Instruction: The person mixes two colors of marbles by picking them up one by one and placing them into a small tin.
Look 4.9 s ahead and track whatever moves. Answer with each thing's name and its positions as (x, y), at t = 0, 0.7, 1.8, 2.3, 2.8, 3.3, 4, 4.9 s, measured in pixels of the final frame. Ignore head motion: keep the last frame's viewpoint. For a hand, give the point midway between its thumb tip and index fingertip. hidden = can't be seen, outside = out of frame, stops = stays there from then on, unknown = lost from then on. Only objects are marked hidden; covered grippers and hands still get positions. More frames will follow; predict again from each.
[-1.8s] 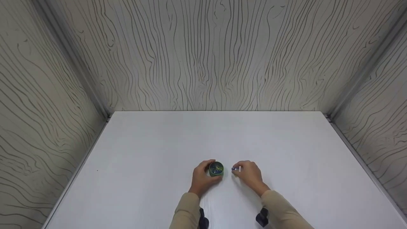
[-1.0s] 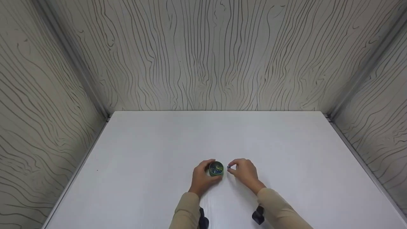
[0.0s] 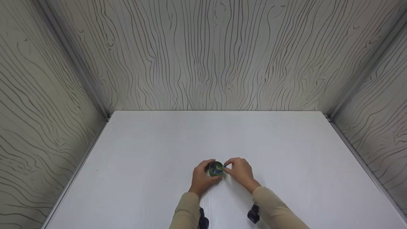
right hand: (229, 172) (226, 172) (223, 171) (223, 170) (224, 170) (226, 172) (236, 171) (243, 173)

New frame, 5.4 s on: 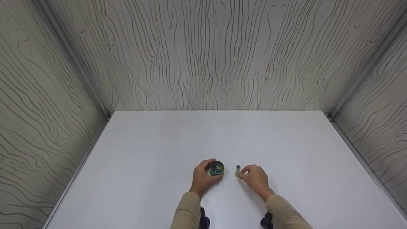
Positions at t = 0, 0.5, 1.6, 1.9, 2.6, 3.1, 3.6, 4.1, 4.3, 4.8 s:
right hand: (245, 180) (244, 182) (243, 181) (244, 184) (242, 184) (242, 184) (240, 183) (238, 181) stops

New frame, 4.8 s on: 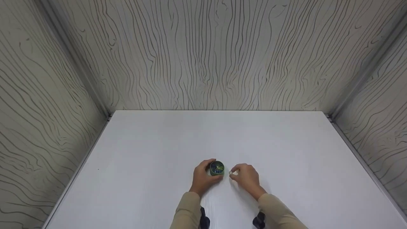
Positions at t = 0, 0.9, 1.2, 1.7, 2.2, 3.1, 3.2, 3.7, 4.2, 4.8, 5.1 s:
light green glass marble: (231, 173) (228, 171) (227, 170) (225, 169) (224, 168) (223, 167) (223, 167) hidden hidden hidden hidden
right hand: (236, 179) (233, 177) (232, 176) (231, 175) (229, 174) (228, 173) (227, 173) (225, 172) (226, 174) stops

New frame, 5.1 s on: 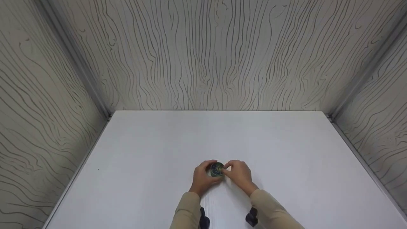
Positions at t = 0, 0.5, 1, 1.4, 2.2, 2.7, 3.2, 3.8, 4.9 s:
right hand: (228, 175) (232, 177) (236, 180) (239, 180) (242, 180) stops

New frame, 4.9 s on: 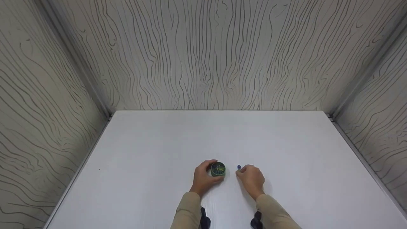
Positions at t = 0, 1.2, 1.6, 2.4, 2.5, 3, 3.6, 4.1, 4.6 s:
light green glass marble: (239, 170) (239, 172) (239, 172) (236, 171) (236, 170) (233, 169) (230, 167) (228, 167) (226, 167)
right hand: (244, 178) (245, 179) (243, 180) (242, 178) (242, 177) (238, 175) (235, 174) (233, 173) (230, 173)

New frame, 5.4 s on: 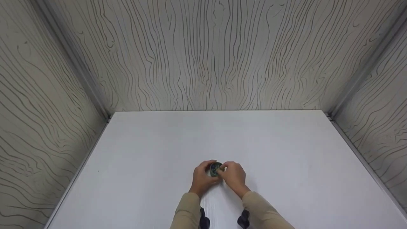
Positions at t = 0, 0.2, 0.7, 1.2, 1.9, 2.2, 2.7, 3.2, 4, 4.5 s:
right hand: (224, 176) (222, 176) (222, 175) (222, 176) (223, 177) (224, 177) (228, 177) (231, 176) (235, 176) (238, 176)

